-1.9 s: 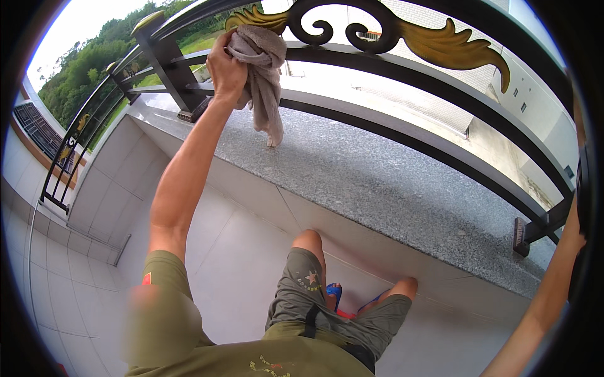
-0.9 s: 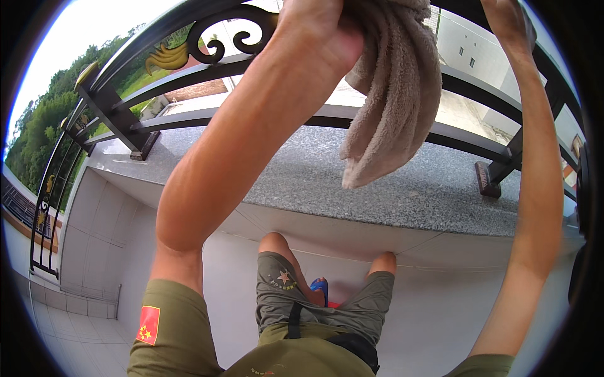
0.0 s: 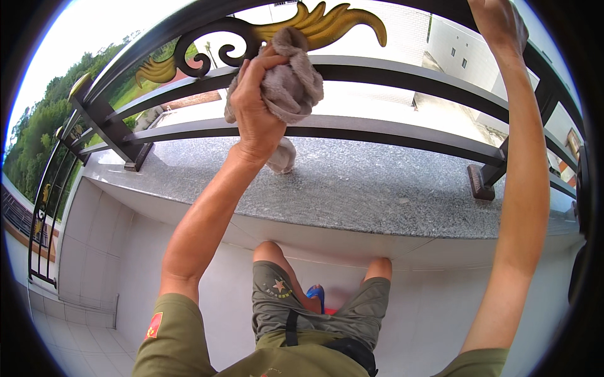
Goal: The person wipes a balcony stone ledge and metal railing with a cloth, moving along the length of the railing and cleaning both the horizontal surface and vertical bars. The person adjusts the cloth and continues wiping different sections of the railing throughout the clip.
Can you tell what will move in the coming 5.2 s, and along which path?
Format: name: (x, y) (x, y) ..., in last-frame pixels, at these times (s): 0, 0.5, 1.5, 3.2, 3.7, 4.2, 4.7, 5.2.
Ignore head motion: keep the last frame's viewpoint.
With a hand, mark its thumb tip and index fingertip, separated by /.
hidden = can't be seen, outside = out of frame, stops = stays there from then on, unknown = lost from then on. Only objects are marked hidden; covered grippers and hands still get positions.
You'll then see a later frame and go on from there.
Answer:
grey cleaning cloth: (288, 85) (236, 91) (282, 107) (326, 143) (195, 132) (359, 163) (275, 149) (216, 106)
left hand: (298, 84)/(286, 61) (228, 82)/(221, 52) (267, 103)/(274, 51) (320, 140)/(336, 100) (205, 142)/(194, 114) (409, 162)/(415, 113) (257, 144)/(267, 110) (159, 90)/(178, 76)

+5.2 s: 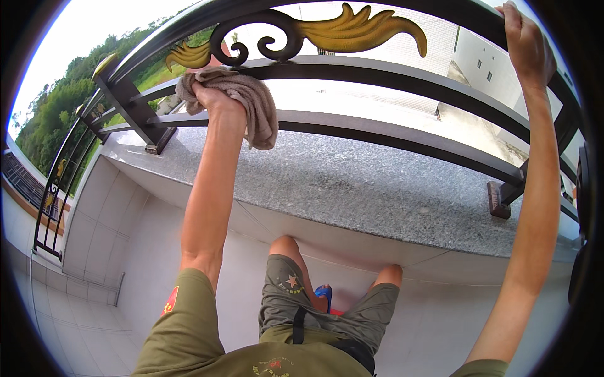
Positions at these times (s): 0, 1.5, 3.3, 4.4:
grey cleaning cloth: (242, 98) (352, 11) (385, 42) (264, 46)
left hand: (183, 78)/(204, 65) outside (359, 7)/outside (243, 172)/(239, 157)

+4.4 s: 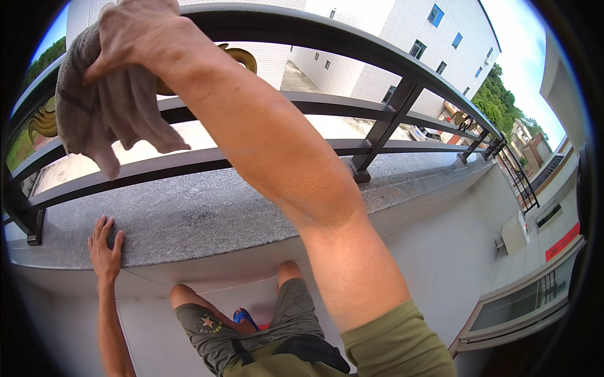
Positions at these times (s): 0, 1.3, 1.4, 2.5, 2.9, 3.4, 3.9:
grey cleaning cloth: (111, 102) (234, 123) (275, 132) (274, 202) (266, 201) (282, 162) (189, 174)
right hand: (96, 67)/(120, 26) (247, 125)/(250, 98) (292, 133)/(290, 112) (298, 208)/(304, 193) (267, 220)/(278, 206) (297, 170)/(302, 155) (154, 178)/(157, 169)

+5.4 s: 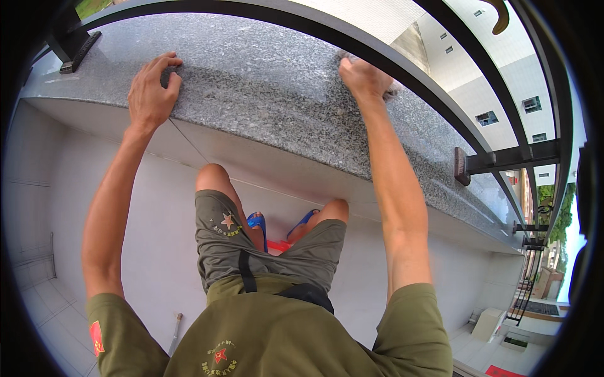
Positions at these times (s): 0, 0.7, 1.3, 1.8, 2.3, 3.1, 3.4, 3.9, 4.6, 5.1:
grey cleaning cloth: (389, 85) (445, 161) (247, 120) (466, 234) (362, 171) (404, 175) (348, 152) (322, 139) (168, 110) (90, 93)
left hand: (169, 74)/(174, 62) (162, 73)/(167, 62) (150, 67)/(158, 55) (146, 69)/(153, 56) (145, 70)/(152, 58) (151, 74)/(160, 61) (293, 197)/(290, 160) (347, 199)/(323, 143) (163, 134)/(161, 131) (81, 89)/(84, 71)
right hand: (343, 57)/(350, 56) (450, 174)/(462, 176) (268, 159)/(273, 150) (469, 234)/(473, 235) (328, 182)/(359, 168) (404, 170)/(416, 158) (338, 164)/(356, 147) (364, 158)/(360, 127) (406, 136)/(399, 135) (397, 134)/(391, 137)

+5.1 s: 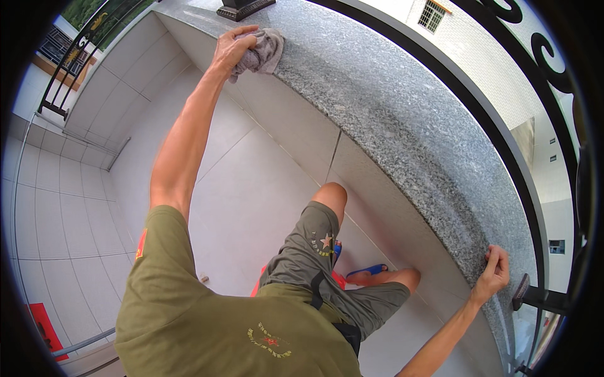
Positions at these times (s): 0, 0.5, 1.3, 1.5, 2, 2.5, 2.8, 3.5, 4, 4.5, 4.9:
grey cleaning cloth: (262, 53) (422, 139) (325, 32) (412, 88) (442, 118) (393, 92) (491, 213) (447, 140) (438, 143) (437, 132) (405, 98)
left hand: (255, 44)/(262, 28) (401, 142)/(417, 129) (339, 27)/(336, 19) (439, 99)/(439, 92) (425, 115)/(429, 108) (414, 87)/(412, 75) (476, 250)/(486, 237) (439, 153)/(443, 142) (427, 136)/(431, 130) (447, 144)/(446, 124) (427, 102)/(426, 80)
right hand: (496, 249)/(491, 248) (497, 254)/(492, 255) (487, 253)/(486, 254) (484, 248)/(484, 250) (491, 254)/(490, 257) (482, 246)/(484, 248) (498, 250)/(502, 247) (490, 247)/(491, 244) (490, 246)/(491, 244) (488, 246)/(489, 244) (486, 242)/(487, 241)

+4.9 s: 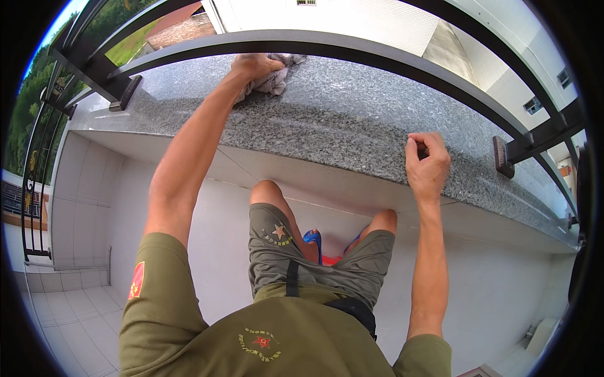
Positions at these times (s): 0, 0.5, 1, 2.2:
grey cleaning cloth: (271, 78) (293, 83) (219, 81) (359, 95)
left hand: (288, 69)/(281, 53) (308, 71)/(299, 57) (221, 65)/(210, 61) (355, 52)/(354, 24)
right hand: (416, 141)/(416, 139) (418, 142)/(418, 140) (415, 140)/(415, 139) (410, 134)/(402, 139)

